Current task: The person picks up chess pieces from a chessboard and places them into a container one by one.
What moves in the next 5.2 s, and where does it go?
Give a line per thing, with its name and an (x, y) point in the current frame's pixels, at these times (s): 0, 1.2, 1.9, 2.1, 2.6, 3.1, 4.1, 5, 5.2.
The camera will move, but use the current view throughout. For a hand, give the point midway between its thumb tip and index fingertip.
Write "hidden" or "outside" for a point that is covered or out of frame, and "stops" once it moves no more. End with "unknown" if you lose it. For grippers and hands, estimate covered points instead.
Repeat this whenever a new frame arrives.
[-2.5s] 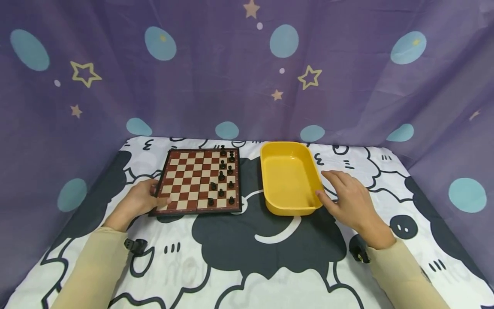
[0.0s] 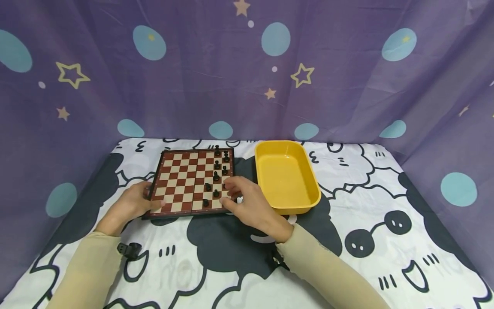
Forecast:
black chess pawn: hidden (227, 200) (227, 199) (227, 199) (227, 199) (228, 198) (236, 190) (267, 174) (269, 170)
right hand: (217, 192) (218, 199) (219, 200) (219, 200) (219, 200) (220, 198) (230, 192) (260, 173) (263, 169)

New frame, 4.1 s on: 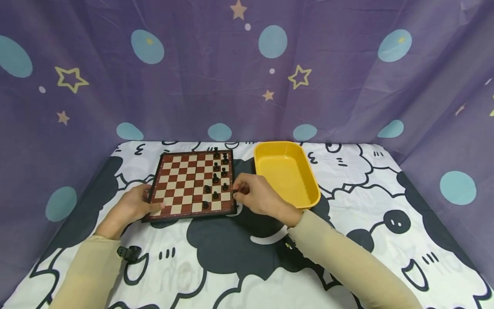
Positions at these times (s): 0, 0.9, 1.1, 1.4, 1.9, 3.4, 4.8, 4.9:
black chess pawn: (235, 191) (266, 175) (268, 171) (267, 162) (267, 152) (264, 161) stops
right hand: (229, 193) (259, 174) (262, 170) (262, 161) (260, 152) (258, 161) (263, 159) (263, 158)

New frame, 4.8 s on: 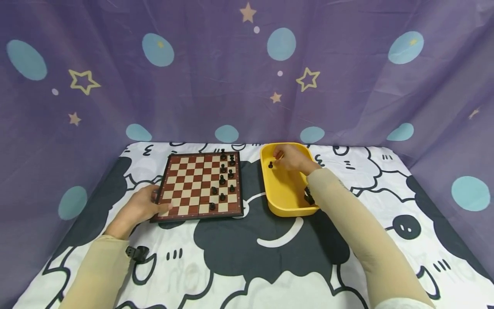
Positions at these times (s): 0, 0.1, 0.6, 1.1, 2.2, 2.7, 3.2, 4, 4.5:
right hand: (269, 161) (270, 160) (274, 155) (272, 152) (263, 168) (252, 177) (234, 188) (215, 200) (209, 205)

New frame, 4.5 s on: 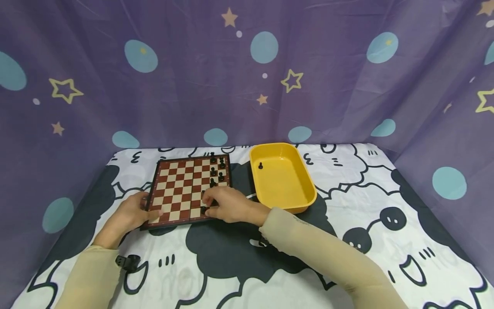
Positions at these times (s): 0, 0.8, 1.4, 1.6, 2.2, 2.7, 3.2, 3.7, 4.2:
black chess rook: (203, 209) (204, 208) (205, 207) (205, 207) (204, 207) (205, 207) (208, 207) (214, 204) (224, 203)
right hand: (199, 209) (193, 211) (194, 211) (194, 211) (194, 211) (195, 211) (198, 210) (206, 206) (215, 205)

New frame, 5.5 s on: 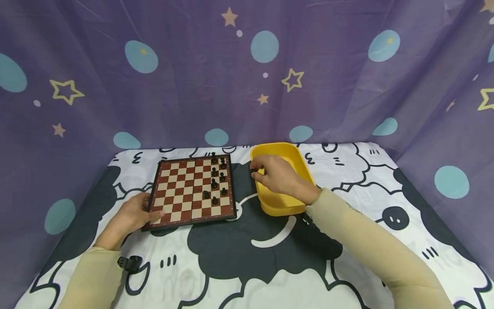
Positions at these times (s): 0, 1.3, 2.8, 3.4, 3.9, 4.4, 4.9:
black chess rook: (254, 171) (266, 150) (269, 157) (268, 161) (268, 161) stops
right hand: (246, 173) (256, 152) (260, 159) stops

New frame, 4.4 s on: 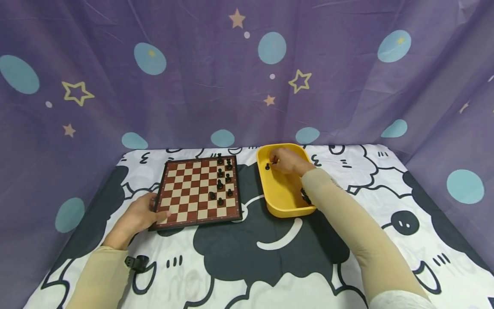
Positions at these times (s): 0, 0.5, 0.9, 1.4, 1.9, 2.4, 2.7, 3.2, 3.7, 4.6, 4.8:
right hand: (265, 164) (266, 163) (266, 162) (263, 162) (262, 163) (259, 166) (256, 172) (248, 182) (236, 188) (219, 198) (216, 199)

